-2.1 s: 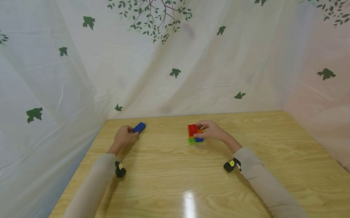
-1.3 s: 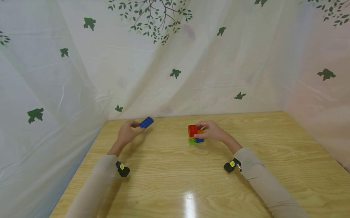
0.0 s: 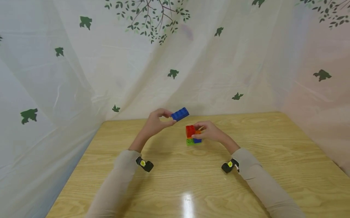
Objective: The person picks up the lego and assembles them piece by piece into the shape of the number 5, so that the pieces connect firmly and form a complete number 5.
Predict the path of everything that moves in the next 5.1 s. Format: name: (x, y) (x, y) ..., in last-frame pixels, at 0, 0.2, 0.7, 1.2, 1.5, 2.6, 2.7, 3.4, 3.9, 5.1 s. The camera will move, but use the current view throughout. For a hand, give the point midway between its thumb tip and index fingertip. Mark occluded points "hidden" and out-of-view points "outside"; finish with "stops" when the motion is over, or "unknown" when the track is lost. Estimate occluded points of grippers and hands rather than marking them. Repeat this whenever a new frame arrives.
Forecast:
long blue lego brick: (180, 114) (187, 116) (192, 120) (194, 121) (195, 122) (195, 124) stops
left hand: (175, 119) (181, 120) (186, 123) (188, 125) (189, 125) stops

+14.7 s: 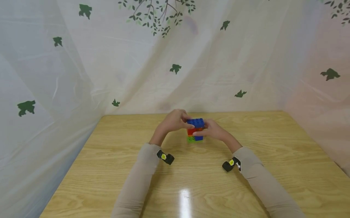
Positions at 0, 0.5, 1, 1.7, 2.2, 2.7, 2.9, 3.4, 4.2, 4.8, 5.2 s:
right hand: (193, 130) (193, 130) (194, 130) (194, 130) (195, 130) (195, 130) (195, 130) (198, 132) (202, 134) stops

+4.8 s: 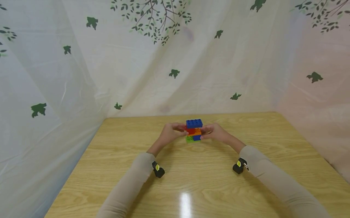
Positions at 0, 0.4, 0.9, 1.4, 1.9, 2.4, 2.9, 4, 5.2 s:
long blue lego brick: (194, 124) (194, 123) (193, 121) (190, 118) (188, 119) (186, 121) (188, 121) (185, 124) (182, 126)
stack of red, orange, blue and green lego bricks: (194, 134) (193, 134) (192, 133) (190, 132) (188, 133) (187, 134) (188, 135) (186, 137) (184, 138)
left hand: (188, 131) (188, 130) (186, 128) (184, 127) (182, 128) (181, 129) (182, 130) (180, 133) (178, 135)
right hand: (200, 134) (199, 134) (198, 132) (197, 133) (196, 134) (194, 136) (195, 137) (193, 139) (192, 138)

